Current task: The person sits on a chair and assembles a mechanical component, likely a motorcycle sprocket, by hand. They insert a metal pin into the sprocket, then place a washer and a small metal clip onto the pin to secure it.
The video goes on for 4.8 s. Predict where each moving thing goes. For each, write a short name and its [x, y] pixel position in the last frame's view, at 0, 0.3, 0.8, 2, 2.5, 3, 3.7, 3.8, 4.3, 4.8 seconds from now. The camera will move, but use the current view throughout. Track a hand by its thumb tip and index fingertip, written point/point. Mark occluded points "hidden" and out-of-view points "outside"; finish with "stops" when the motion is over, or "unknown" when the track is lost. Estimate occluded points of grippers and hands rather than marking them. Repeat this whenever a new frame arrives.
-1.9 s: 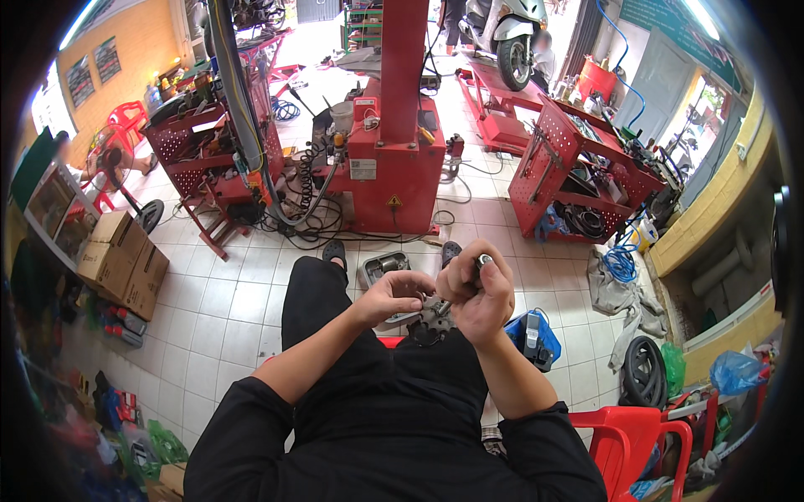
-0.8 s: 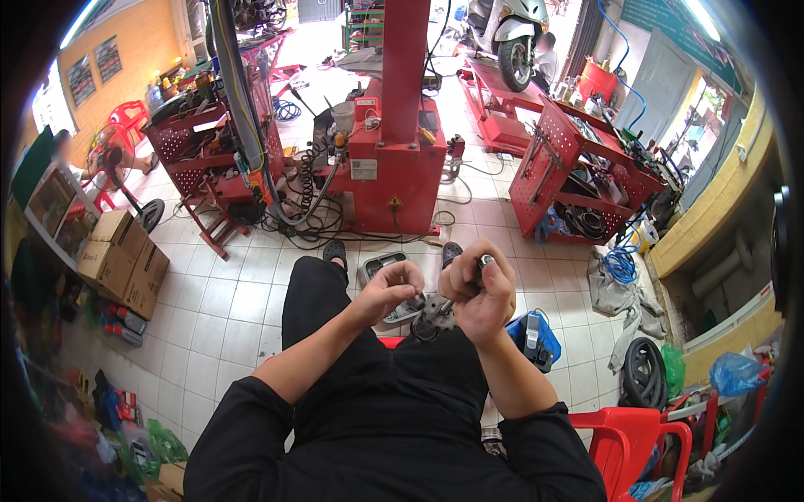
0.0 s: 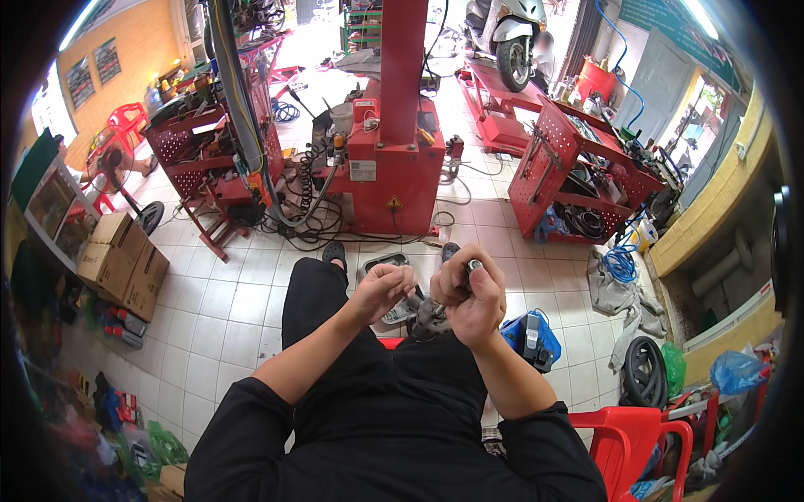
left hand: [397, 275]/[396, 293] [416, 303]/[433, 285] [403, 288]/[416, 288] [397, 286]/[408, 285] [417, 303]/[434, 287] [407, 291]/[417, 294] [417, 302]/[435, 286] [416, 302]/[434, 289] [415, 296]/[424, 287] [413, 306]/[431, 292]

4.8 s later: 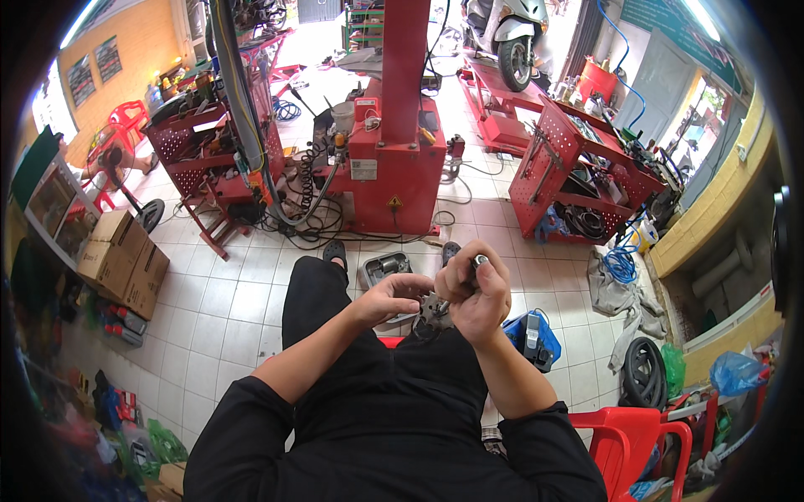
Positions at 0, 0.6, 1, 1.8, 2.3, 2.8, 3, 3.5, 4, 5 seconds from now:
left hand: [413, 305]/[431, 292] [416, 304]/[436, 284] [419, 328]/[444, 296] [420, 312]/[439, 283] [427, 334]/[448, 287] [392, 272]/[400, 287] [420, 308]/[436, 281] [429, 341]/[449, 301] [406, 286]/[422, 283] [391, 284]/[411, 276]

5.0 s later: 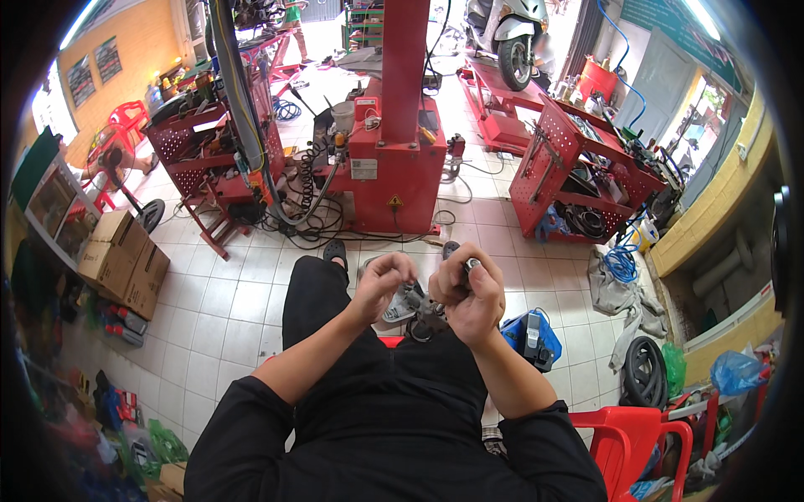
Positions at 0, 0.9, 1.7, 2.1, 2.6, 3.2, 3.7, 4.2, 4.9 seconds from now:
left hand: [390, 284]/[411, 276] [389, 278]/[406, 292] [424, 335]/[447, 292] [387, 272]/[401, 286] [420, 328]/[442, 291] [415, 304]/[436, 277] [403, 304]/[433, 296] [415, 299]/[436, 283] [409, 312]/[444, 277]

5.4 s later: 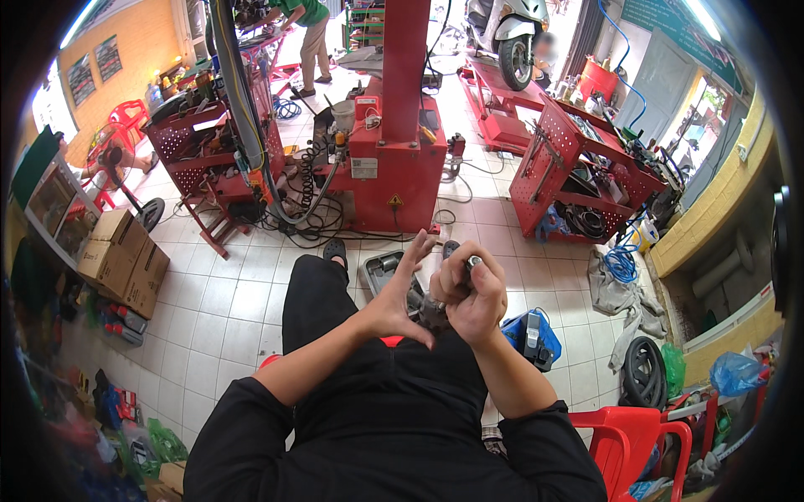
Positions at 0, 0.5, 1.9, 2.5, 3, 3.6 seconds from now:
long metal bolt: [474, 264] [475, 262] [477, 263] [419, 268] [406, 264] [380, 248]
metal sprocket assembly: [431, 312] [430, 315] [429, 315] [420, 314] [398, 305] [379, 294]
left hand: [431, 340]/[426, 235] [428, 330]/[441, 262] [418, 288]/[432, 289] [416, 286]/[413, 280] [397, 269]/[415, 263] [379, 233]/[395, 248]
right hand: [480, 260]/[458, 278] [479, 261]/[455, 277] [480, 262]/[456, 275] [414, 276]/[406, 267] [400, 274]/[393, 250] [379, 318]/[377, 276]

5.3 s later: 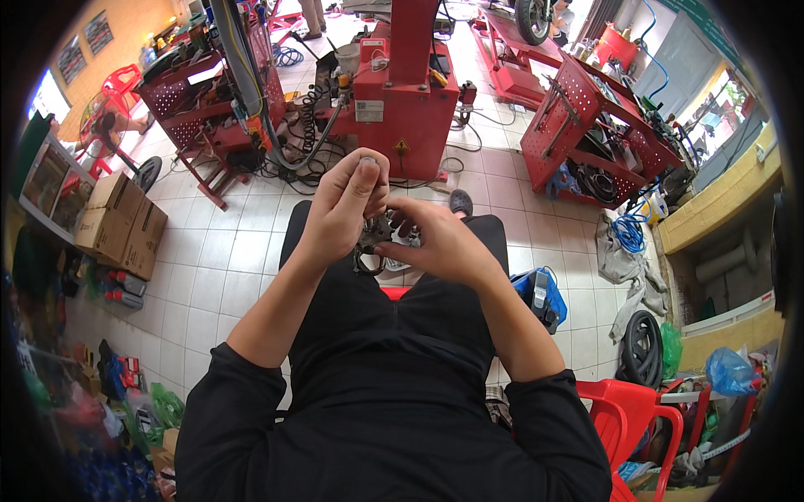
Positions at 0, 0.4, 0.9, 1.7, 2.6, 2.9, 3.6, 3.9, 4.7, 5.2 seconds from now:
right hand: [380, 253]/[381, 211] [395, 220]/[400, 196] [381, 249]/[382, 210] [386, 249]/[384, 210] [381, 253]/[383, 211] [406, 218]/[411, 179] [389, 249]/[388, 210] [402, 226]/[406, 193] [409, 214]/[411, 186] [384, 250]/[393, 209]

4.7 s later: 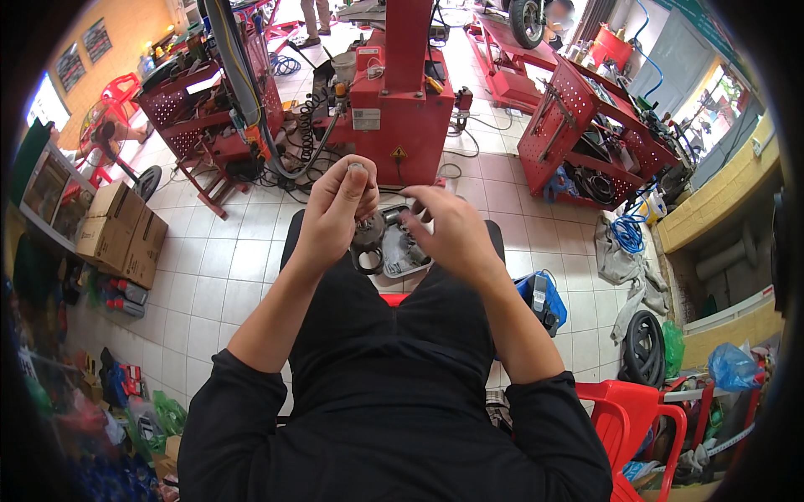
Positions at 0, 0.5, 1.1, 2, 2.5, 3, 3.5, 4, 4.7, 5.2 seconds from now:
long metal bolt: [356, 177] [357, 179] [356, 178] [370, 204] [360, 198] [372, 200] stops
metal sprocket assembly: [367, 235] [371, 239] [368, 237] [369, 239] [362, 235] [378, 233] [380, 223] [378, 230] [377, 229] [371, 231]
left hand: [356, 169]/[372, 185] [354, 169]/[373, 186] [353, 166]/[372, 184] [383, 195]/[382, 190] [376, 184]/[376, 180] [374, 187]/[374, 173] [372, 182]/[381, 168] stops
right hand: [403, 221]/[405, 194] [380, 256]/[388, 216] [407, 214]/[410, 194] [375, 260]/[384, 217] [381, 253]/[390, 209] [372, 256]/[388, 216] [410, 222]/[421, 181] [381, 254]/[385, 205] [384, 250]/[389, 202] [424, 203]/[430, 171]

